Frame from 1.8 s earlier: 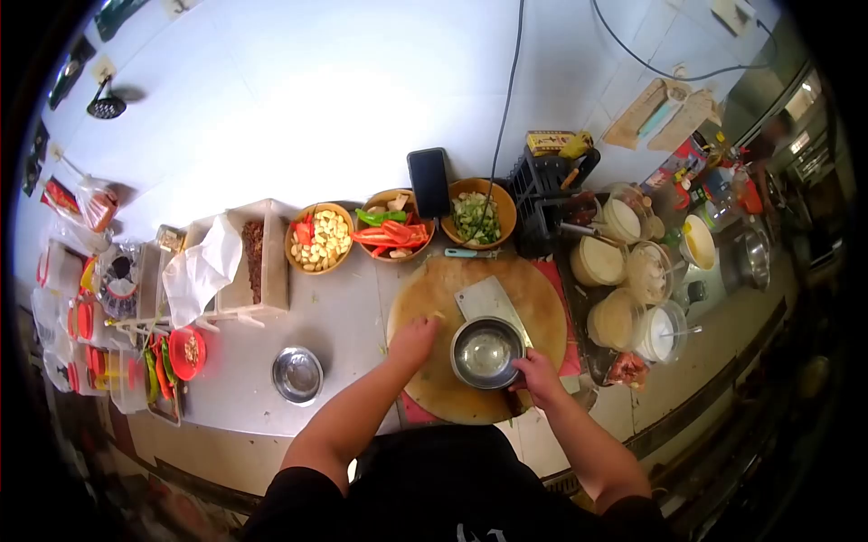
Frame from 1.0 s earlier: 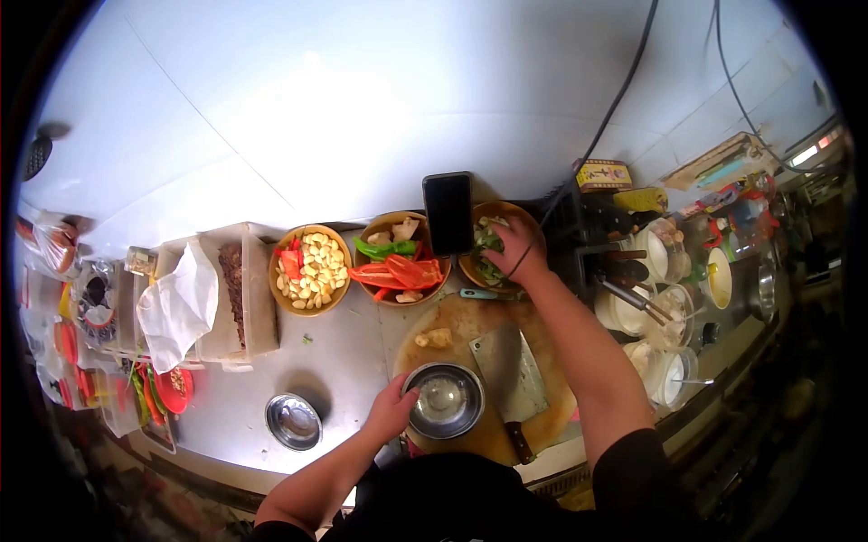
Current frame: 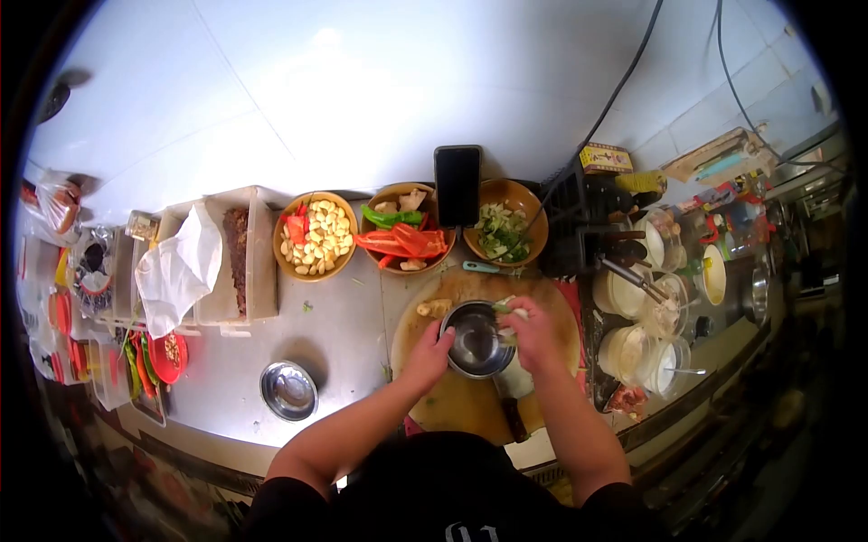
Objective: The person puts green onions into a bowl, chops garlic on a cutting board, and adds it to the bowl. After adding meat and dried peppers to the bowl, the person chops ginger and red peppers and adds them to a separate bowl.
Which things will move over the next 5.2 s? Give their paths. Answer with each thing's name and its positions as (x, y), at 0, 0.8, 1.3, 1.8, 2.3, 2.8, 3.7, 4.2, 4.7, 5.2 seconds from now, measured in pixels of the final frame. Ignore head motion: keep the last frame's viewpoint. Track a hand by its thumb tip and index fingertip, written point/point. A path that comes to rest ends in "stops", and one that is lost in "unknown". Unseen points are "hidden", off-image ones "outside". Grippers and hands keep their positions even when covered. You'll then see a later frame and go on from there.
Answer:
small steel bowl: (477, 339) (508, 355) (558, 330) stops
cleaver with wooden handle: (513, 382) (513, 382) (513, 382) (513, 382) (505, 355) (505, 398) (528, 447) (521, 457) (507, 448) (537, 465)
handful of chopped green onions: (507, 320) (506, 364) (553, 336) stops
handful of garlic cloves: hidden hidden hidden hidden hidden (330, 245) (492, 420) (485, 427) stops
left hand: (450, 332)/(451, 326) (450, 355)/(451, 344) (354, 246)/(337, 227) (356, 269)/(344, 256) (354, 265)/(342, 261) (345, 239)/(338, 234) (480, 422)/(488, 405) (474, 417)/(480, 410) (439, 383)/(439, 376) (442, 393)/(448, 378)
right hand: (506, 314)/(505, 310) (535, 362)/(531, 365) (570, 354)/(570, 354) (564, 384)/(569, 376) (506, 426)/(524, 406) (505, 455)/(518, 448) (512, 494)/(524, 471) (506, 494)/(521, 458) (502, 482)/(507, 454) (519, 493)/(540, 469)

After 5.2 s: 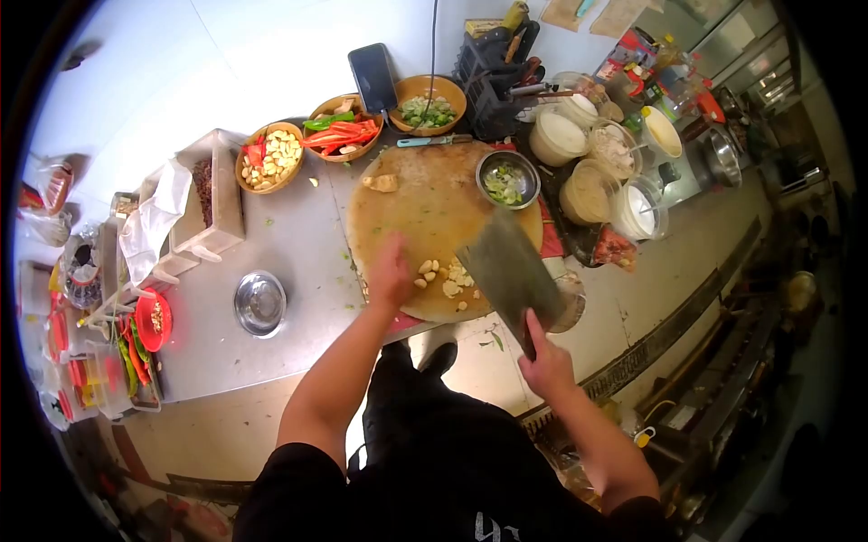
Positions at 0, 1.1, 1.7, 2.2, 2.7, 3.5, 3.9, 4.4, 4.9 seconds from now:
cleaver with wooden handle: (511, 275) (502, 275) (494, 268) (503, 270) (504, 269) (478, 269) (473, 270) (462, 265) (453, 267)
handful of garlic cloves: (448, 278) (472, 273) (473, 271) (472, 276) (472, 276) (466, 279) (463, 273) stops
left hand: (402, 257)/(405, 240) (474, 289)/(466, 252) (463, 278)/(467, 254) (457, 280)/(465, 267) (469, 264)/(474, 248) (462, 285)/(459, 267) (460, 291)/(466, 282) (455, 291)/(457, 283) (444, 297)/(442, 288)
right hand: (523, 359)/(531, 311) (519, 328)/(513, 329) (514, 327)/(507, 323) (521, 322)/(507, 328) (521, 323)/(506, 329) (507, 325)/(501, 321) (497, 320)/(493, 318) (491, 315)/(485, 318) (482, 318)/(478, 319)

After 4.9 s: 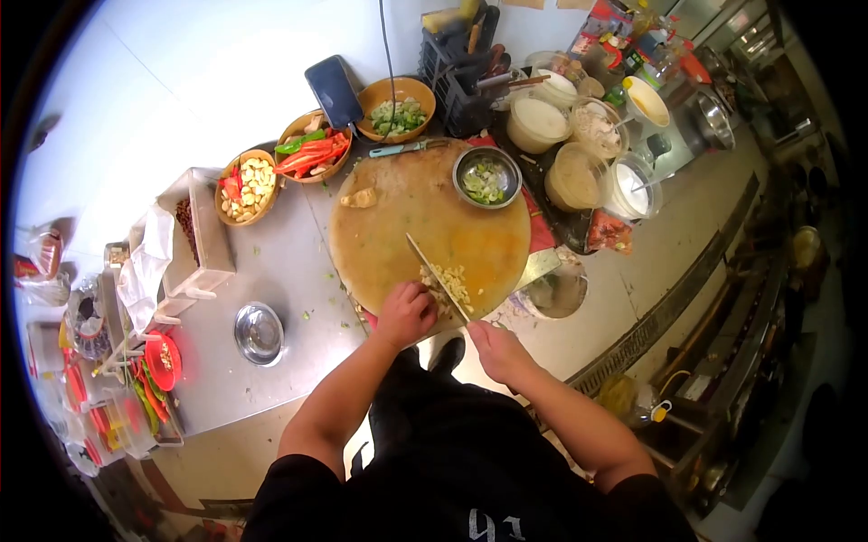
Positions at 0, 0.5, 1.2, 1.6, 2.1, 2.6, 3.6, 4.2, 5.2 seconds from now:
cleaver with wooden handle: (438, 278) (422, 288) (423, 301) (431, 282) (451, 277) (452, 280) (522, 226) (530, 224) (480, 277)
handful of garlic cloves: (446, 285) (441, 289) (441, 289) (441, 289) (441, 289) (441, 289) (498, 178) (484, 182) (484, 182)
left hand: (434, 308)/(431, 300) (423, 317)/(420, 309) (403, 319)/(399, 314) (425, 321)/(419, 309) (429, 310)/(412, 286) (411, 279)/(396, 256) (497, 157)/(486, 154) (455, 171)/(442, 149) (272, 186)/(265, 192)
right hand: (472, 328)/(470, 327) (463, 335)/(458, 331) (461, 340)/(456, 334) (472, 328)/(467, 329) (483, 328)/(480, 331) (483, 329)/(476, 332) (547, 272)/(529, 313) (548, 283)/(527, 304) (506, 321)/(502, 344)

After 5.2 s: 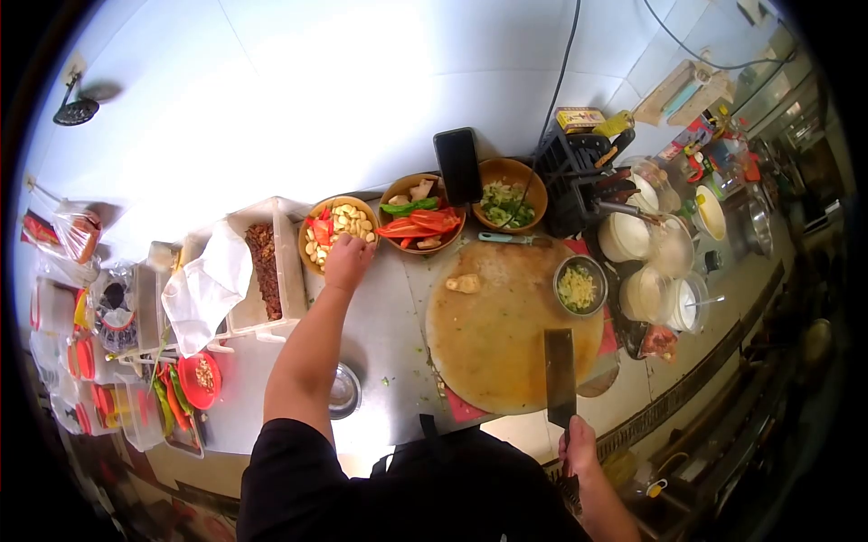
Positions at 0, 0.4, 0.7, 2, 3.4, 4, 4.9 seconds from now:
cleaver with wooden handle: (560, 377) (561, 378) (561, 378) (559, 424) (525, 387) (510, 396) (561, 400)
handful of garlic cloves: hidden (347, 233) (516, 359) (517, 382) (518, 377) (518, 380) (514, 388)
left hand: (373, 247)/(362, 249) (363, 233)/(353, 237) (520, 367)/(517, 361) (494, 388)/(488, 372) (500, 402)/(504, 391) (493, 407)/(489, 405) (523, 407)/(526, 381)
right hand: (575, 418)/(567, 436) (575, 417)/(566, 435) (575, 418)/(565, 435) (573, 480)/(576, 448) (547, 437)/(539, 432) (541, 439)/(534, 433) (586, 425)/(576, 458)

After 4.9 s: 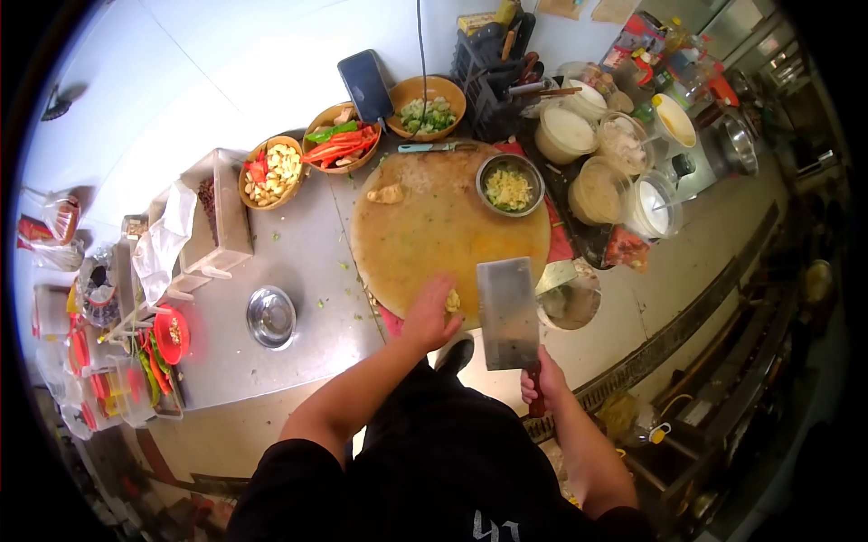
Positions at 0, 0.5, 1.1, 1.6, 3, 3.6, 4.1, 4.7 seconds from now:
cleaver with wooden handle: (507, 313) (500, 274) (531, 287) (461, 277) (453, 269) (447, 265) (439, 256) (438, 256)
piece of ginger root: (385, 194) (385, 194) (385, 194) (432, 252) (431, 256) (431, 257) hidden hidden
handful of garlic cloves: (452, 301) (479, 247) (509, 188) stops
left hand: (460, 320)/(459, 289) (489, 251)/(478, 227) (440, 200)/(441, 181) (425, 273)/(433, 260) (428, 275)/(438, 261) (429, 274)/(437, 261) (421, 275)/(433, 265) (422, 274)/(434, 263)
right hand: (542, 342)/(533, 383) (526, 313)/(518, 352) (553, 337)/(538, 360) (486, 334)/(487, 329) (482, 321)/(483, 320) (479, 316)/(480, 319) (472, 304)/(474, 310) (470, 302)/(470, 308)

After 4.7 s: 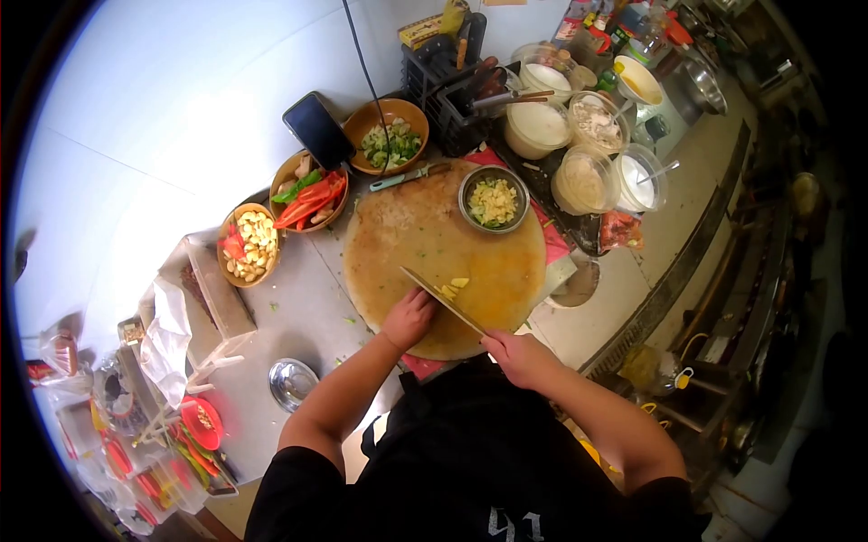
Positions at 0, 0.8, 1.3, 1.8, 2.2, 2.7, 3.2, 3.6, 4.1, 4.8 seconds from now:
cleaver with wooden handle: (443, 301) (468, 325) (538, 328) (519, 296) (520, 294) (507, 299) (499, 304) (501, 304) (498, 301) (485, 298)
ginger slices: (454, 287) (454, 287) (478, 290) (492, 264) (487, 259) (471, 282) (473, 282) (473, 279) stops
left hand: (429, 312)/(437, 298) (453, 287)/(448, 275) (473, 303)/(471, 279) (496, 276)/(481, 257) (488, 271)/(476, 255) (470, 294)/(463, 276) (468, 291)/(473, 281) (468, 298)/(474, 288) (461, 297)/(469, 285) (463, 293)/(469, 283)
right hand: (486, 340)/(486, 341) (506, 359)/(514, 334) (574, 361)/(572, 375) (555, 333)/(550, 354) (557, 331)/(557, 356) (541, 348)/(537, 348) (538, 353)/(535, 348) (539, 349)/(532, 348) (536, 353)/(534, 349) (523, 348)/(523, 342)

